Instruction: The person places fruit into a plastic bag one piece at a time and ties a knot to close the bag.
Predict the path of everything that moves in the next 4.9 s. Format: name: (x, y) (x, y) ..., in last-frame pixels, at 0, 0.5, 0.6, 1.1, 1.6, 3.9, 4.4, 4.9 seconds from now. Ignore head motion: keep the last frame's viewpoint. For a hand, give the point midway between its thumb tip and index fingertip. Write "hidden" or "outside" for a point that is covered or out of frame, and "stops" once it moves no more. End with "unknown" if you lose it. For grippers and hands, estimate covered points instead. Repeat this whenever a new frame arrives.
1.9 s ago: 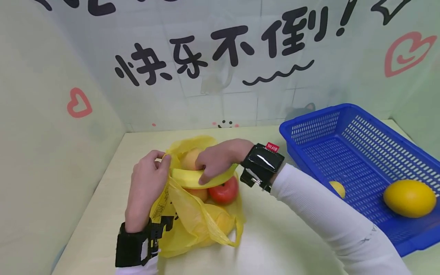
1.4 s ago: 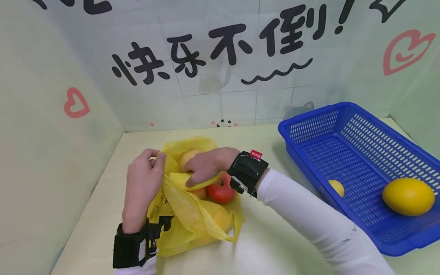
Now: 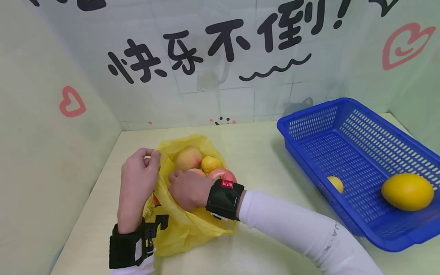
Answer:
large yellow-orange oval fruit: (407, 192) (407, 192) (407, 192) (407, 192) (407, 192) hidden (374, 166) (339, 139)
right hand: (176, 194) (176, 189) (178, 184) (226, 141) (286, 125) unknown

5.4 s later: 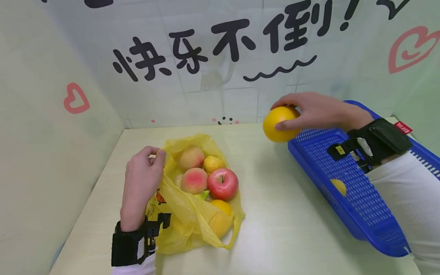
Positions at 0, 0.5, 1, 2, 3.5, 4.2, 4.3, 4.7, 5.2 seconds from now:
large yellow-orange oval fruit: (283, 125) (231, 136) (191, 157) (169, 164) (168, 177) (172, 176) stops
left hand: (164, 152) (163, 151) (164, 152) (161, 150) (150, 154) stops
right hand: (269, 120) (221, 133) (185, 155) (166, 164) (167, 176) (212, 133) (226, 126) (283, 121) (317, 157)

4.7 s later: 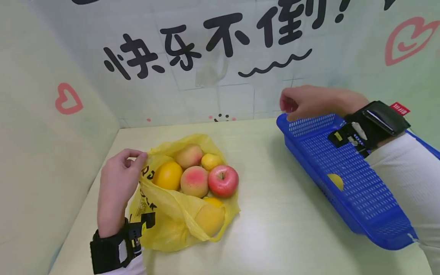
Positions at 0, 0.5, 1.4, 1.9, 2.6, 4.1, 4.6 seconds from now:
small yellow pear: (335, 182) (335, 182) (343, 188) (344, 188) (332, 143) (199, 150) (175, 175)
right hand: (278, 117) (314, 153) (323, 179) (323, 180) (320, 143) (194, 150) (170, 175)

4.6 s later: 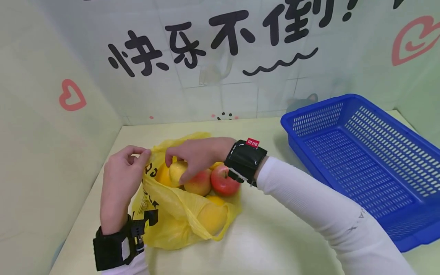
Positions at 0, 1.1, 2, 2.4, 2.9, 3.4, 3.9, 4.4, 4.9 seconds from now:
yellow plastic bag: (183, 203) (184, 204) (183, 203) (185, 203) (183, 203) (184, 202) (185, 197) stops
small yellow pear: (179, 173) (175, 189) (177, 189) (177, 189) (177, 189) (177, 189) hidden hidden hidden
right hand: (174, 174) (171, 187) (181, 155) (178, 153) (175, 154) (177, 148) (183, 121) (195, 131) (215, 124)

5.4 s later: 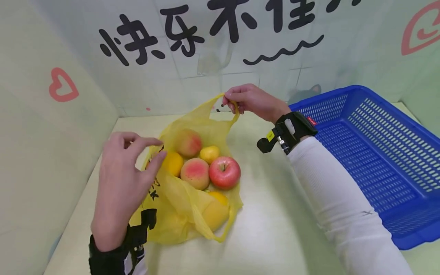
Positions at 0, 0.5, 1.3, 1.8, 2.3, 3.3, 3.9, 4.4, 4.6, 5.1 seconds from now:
yellow plastic bag: (186, 189) (183, 180) (187, 176) (209, 172) (231, 166) (231, 158) (231, 147) (229, 149) (229, 149) (231, 153)
left hand: (167, 154) (208, 229) (218, 214) (144, 195) (83, 125) (168, 137) (170, 127) (170, 125) (172, 126) (184, 125)
right hand: (222, 102) (221, 99) (233, 105) (276, 60) unknown

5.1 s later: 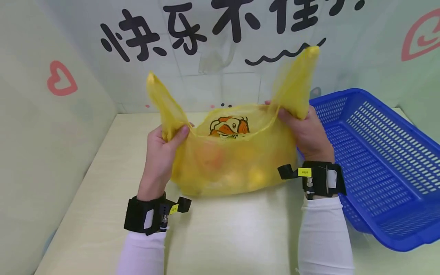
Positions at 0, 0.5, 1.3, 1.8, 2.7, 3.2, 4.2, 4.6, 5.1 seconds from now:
yellow plastic bag: (232, 153) (237, 155) (238, 156) (237, 158) (234, 164) (237, 164) stops
left hand: (186, 123) (184, 113) (190, 111) (211, 114) (230, 113) (230, 114) (224, 117) (226, 121) (222, 117)
right hand: (272, 104) (273, 99) (266, 104) (253, 105) (226, 116) (222, 112) (221, 120) (231, 114) (230, 117)

